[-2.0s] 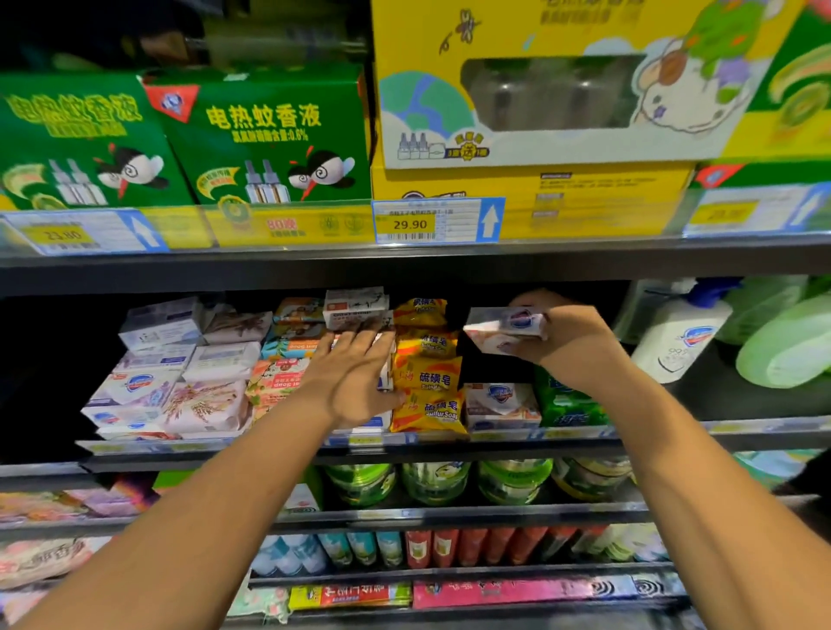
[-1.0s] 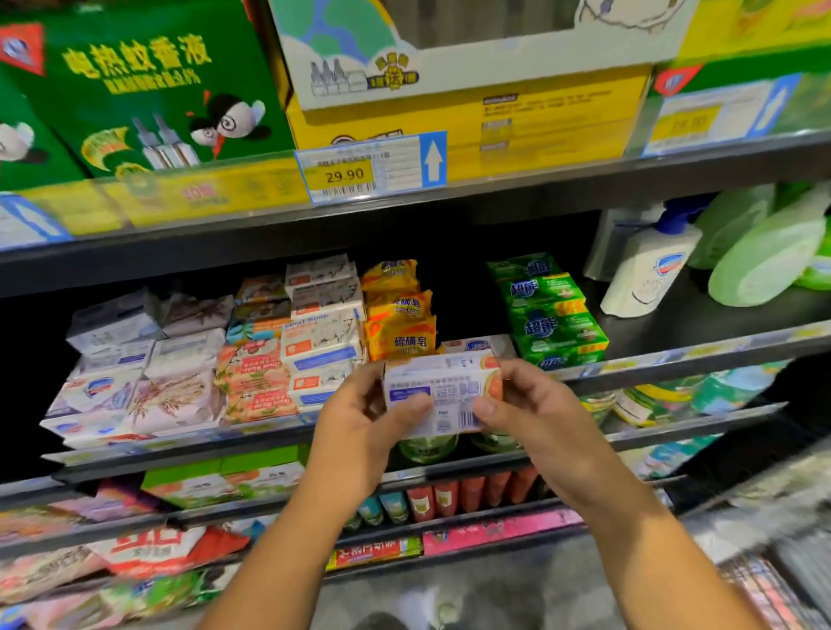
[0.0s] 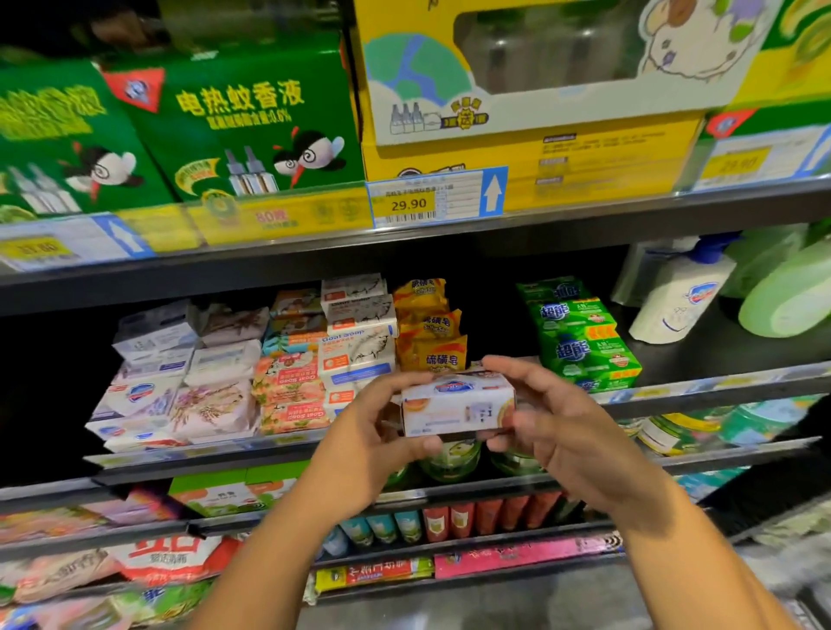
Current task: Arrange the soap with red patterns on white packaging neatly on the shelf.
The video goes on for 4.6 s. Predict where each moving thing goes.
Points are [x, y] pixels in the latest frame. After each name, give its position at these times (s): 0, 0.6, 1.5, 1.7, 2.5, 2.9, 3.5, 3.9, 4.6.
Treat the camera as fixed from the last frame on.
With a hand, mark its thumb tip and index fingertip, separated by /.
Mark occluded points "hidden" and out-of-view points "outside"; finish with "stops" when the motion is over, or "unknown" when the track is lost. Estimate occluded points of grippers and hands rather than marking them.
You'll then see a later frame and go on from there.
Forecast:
white soap box with red pattern: [456, 404] [447, 409] [462, 420] [443, 441] [419, 411] [305, 396] [155, 361] [159, 348] [154, 330]
left hand: [448, 443]/[434, 378] [426, 454]/[419, 381] [454, 473]/[427, 397] [450, 492]/[432, 420] [378, 395]/[381, 375] [302, 412]/[265, 399] [139, 377]/[118, 338] [145, 370]/[150, 341] [170, 341]/[180, 343]
right hand: [497, 426]/[482, 366] [490, 411]/[472, 375] [465, 430]/[479, 350] [433, 459]/[436, 384] [460, 353]/[433, 385] [315, 384]/[302, 362] [297, 345]/[330, 302] [299, 345]/[332, 302] [318, 329]/[332, 319]

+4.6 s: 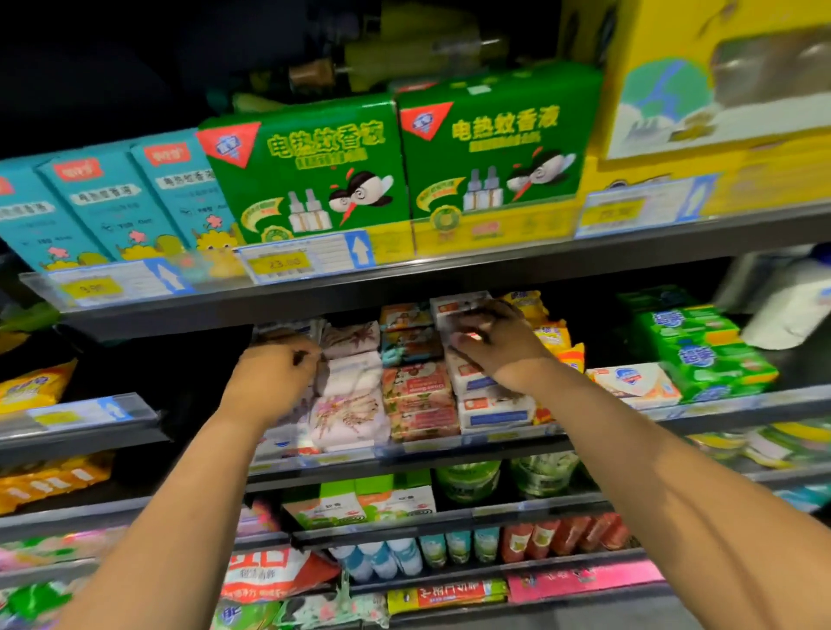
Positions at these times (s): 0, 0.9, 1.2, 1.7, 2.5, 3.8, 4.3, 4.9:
white soap box with red pattern: [288, 343] [282, 363] stops
white soap box with red pattern: [634, 386] [634, 386] [634, 386] [702, 366] [706, 389] [714, 362] [704, 355] [692, 371]
left hand: [311, 352]/[314, 355] [554, 383]/[513, 315] [550, 385]/[512, 321] [559, 361]/[526, 327] [704, 398]/[662, 361] [685, 354]/[662, 333] [690, 362]/[651, 340] [712, 386]/[684, 324]
right hand: [449, 339]/[453, 330] [640, 394]/[614, 355] [651, 399]/[628, 363] [692, 371]/[711, 341] [724, 415]/[702, 378] [736, 390]/[712, 371] [714, 401]/[699, 348] [664, 433]/[659, 369]

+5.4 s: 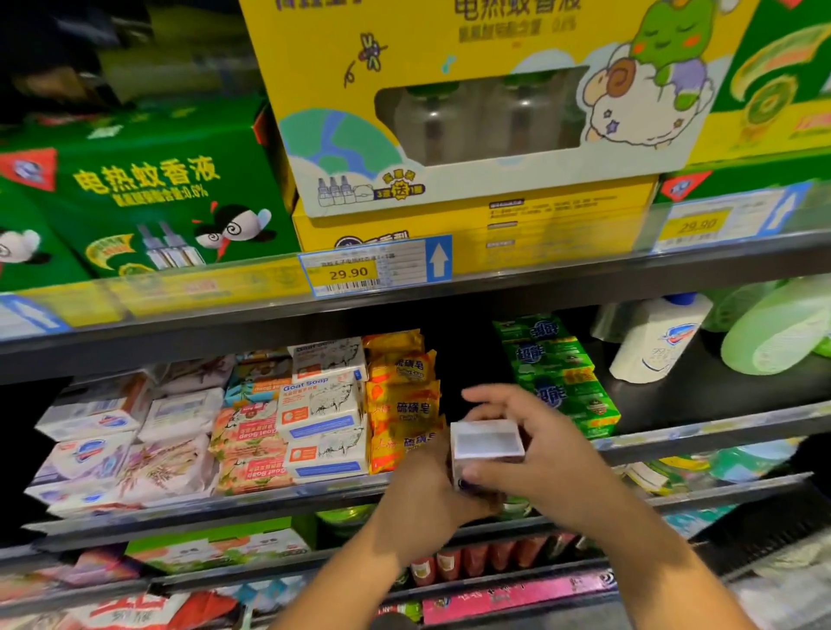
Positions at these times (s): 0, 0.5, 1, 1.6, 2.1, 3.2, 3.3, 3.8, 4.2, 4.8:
white soap box with red pattern: [96, 405] [96, 405] [96, 405] [96, 405] [96, 405] [96, 405] [96, 405] [96, 405] [73, 404] [90, 402]
white soap box with red pattern: [487, 451] [494, 428] [517, 401] [483, 415] [465, 417] [485, 430] stops
white soap box with red pattern: [114, 368] [114, 368] [114, 368] [114, 368] [114, 368] [114, 368] [114, 368] [114, 368] [116, 365] [81, 371]
left hand: [499, 501]/[496, 442] [453, 390]/[460, 409] [467, 408]/[494, 372] [367, 381]/[357, 355] [363, 384]/[361, 349] [105, 439]/[89, 422] [109, 440]/[93, 403] [89, 430]/[104, 382] [52, 440]/[71, 405] [67, 436]/[90, 401]
right hand: [463, 469]/[467, 393] [521, 394]/[518, 424] [531, 376]/[519, 387] [475, 422]/[478, 377] [465, 418]/[447, 384] [149, 428]/[177, 401] [132, 421]/[158, 391] [112, 357]/[153, 339] [152, 382]/[166, 361] [113, 382]/[138, 372]

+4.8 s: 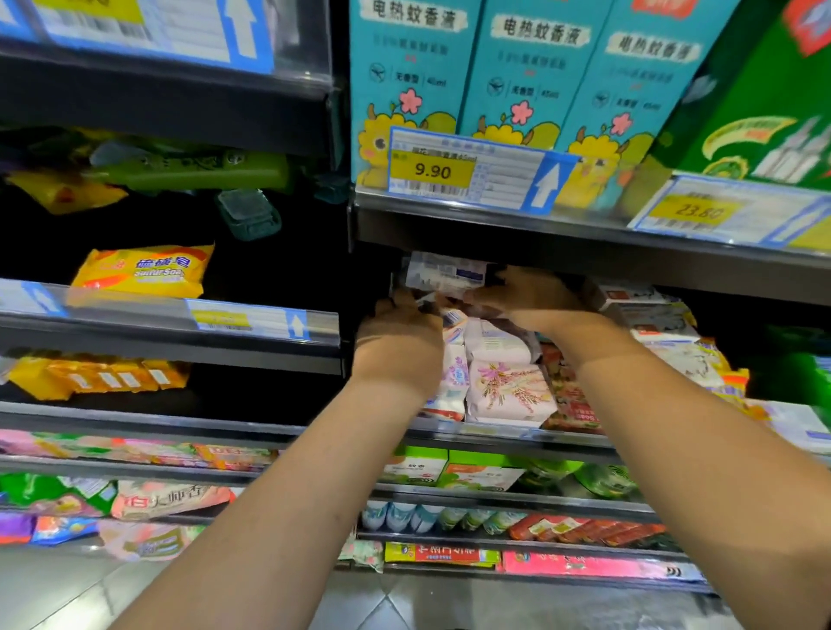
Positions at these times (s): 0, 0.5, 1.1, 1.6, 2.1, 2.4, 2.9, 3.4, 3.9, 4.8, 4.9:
white soap box with red pattern: [435, 305] [539, 302] [765, 339] [764, 342] [758, 338] [748, 343] [726, 350] [704, 346] [704, 346] hidden hidden
white soap box with red pattern: [447, 273] [659, 328] outside outside outside outside outside outside hidden hidden hidden
left hand: [424, 334]/[429, 304] [533, 316]/[529, 283] [782, 357]/[764, 317] [785, 359]/[776, 323] [789, 351]/[766, 327] [778, 354]/[768, 334] [745, 352]/[739, 345] [777, 393]/[739, 381] [711, 385]/[688, 366] [436, 303]/[424, 287] [432, 317]/[400, 283]
right hand: [457, 291]/[464, 286] [650, 364]/[682, 347] [819, 400]/[826, 369] [807, 391]/[759, 379] [822, 376]/[819, 341] [826, 376]/[814, 344] outside/[815, 347] [827, 375]/[813, 343] [799, 360]/[760, 353] [476, 315]/[479, 281] [461, 297]/[464, 260]

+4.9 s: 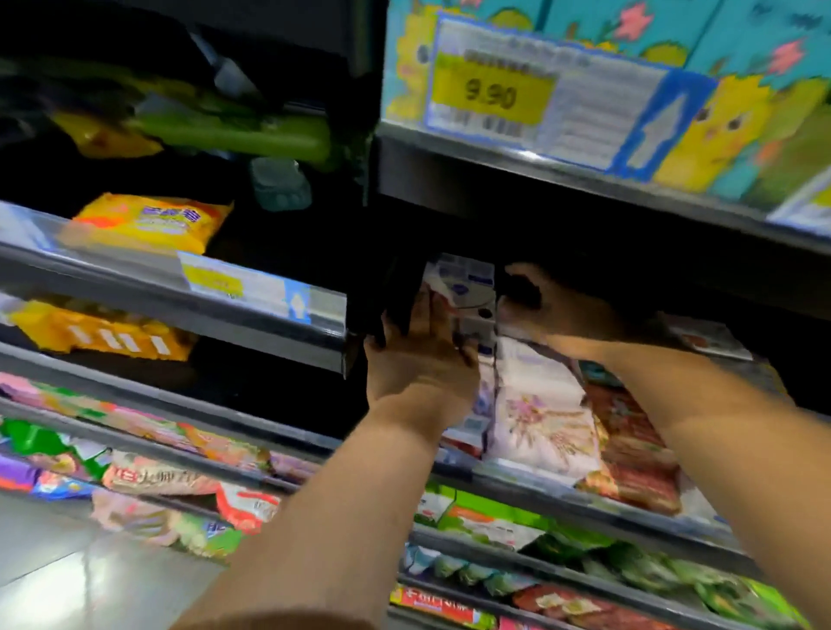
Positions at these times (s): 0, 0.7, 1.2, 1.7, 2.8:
white soap box with blue print: [464, 271] [460, 262] [517, 258] [538, 283] [536, 286]
white soap box with red pattern and dark curve: [465, 296] [465, 296] [465, 296] [460, 299] [461, 279]
left hand: [462, 330]/[432, 286] [468, 335]/[440, 289] [465, 336]/[435, 288] [456, 312]/[440, 304] [475, 288]/[439, 239]
right hand: [499, 314]/[508, 274] [479, 309]/[479, 258] [511, 275]/[518, 267] [537, 310]/[561, 266] [535, 312]/[557, 275]

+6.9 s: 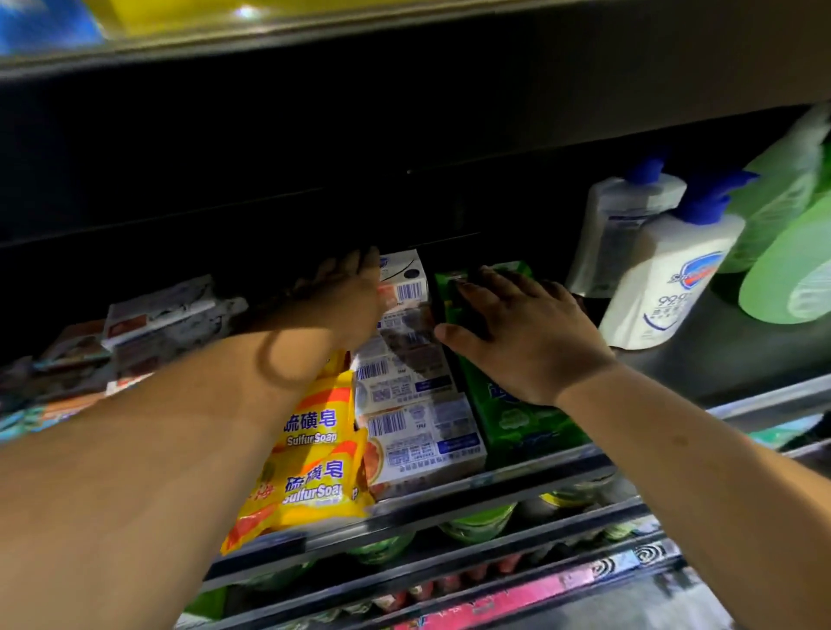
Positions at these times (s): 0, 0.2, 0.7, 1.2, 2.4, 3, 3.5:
white soap box with red pattern and dark curve: [400, 278] [399, 280] [381, 284] stops
left hand: [383, 289]/[368, 238] [389, 290]/[369, 237] [334, 321]/[336, 275] outside outside outside outside
right hand: [441, 323]/[458, 271] [442, 324]/[457, 272] [438, 326]/[456, 281] [338, 323]/[424, 345] outside outside outside

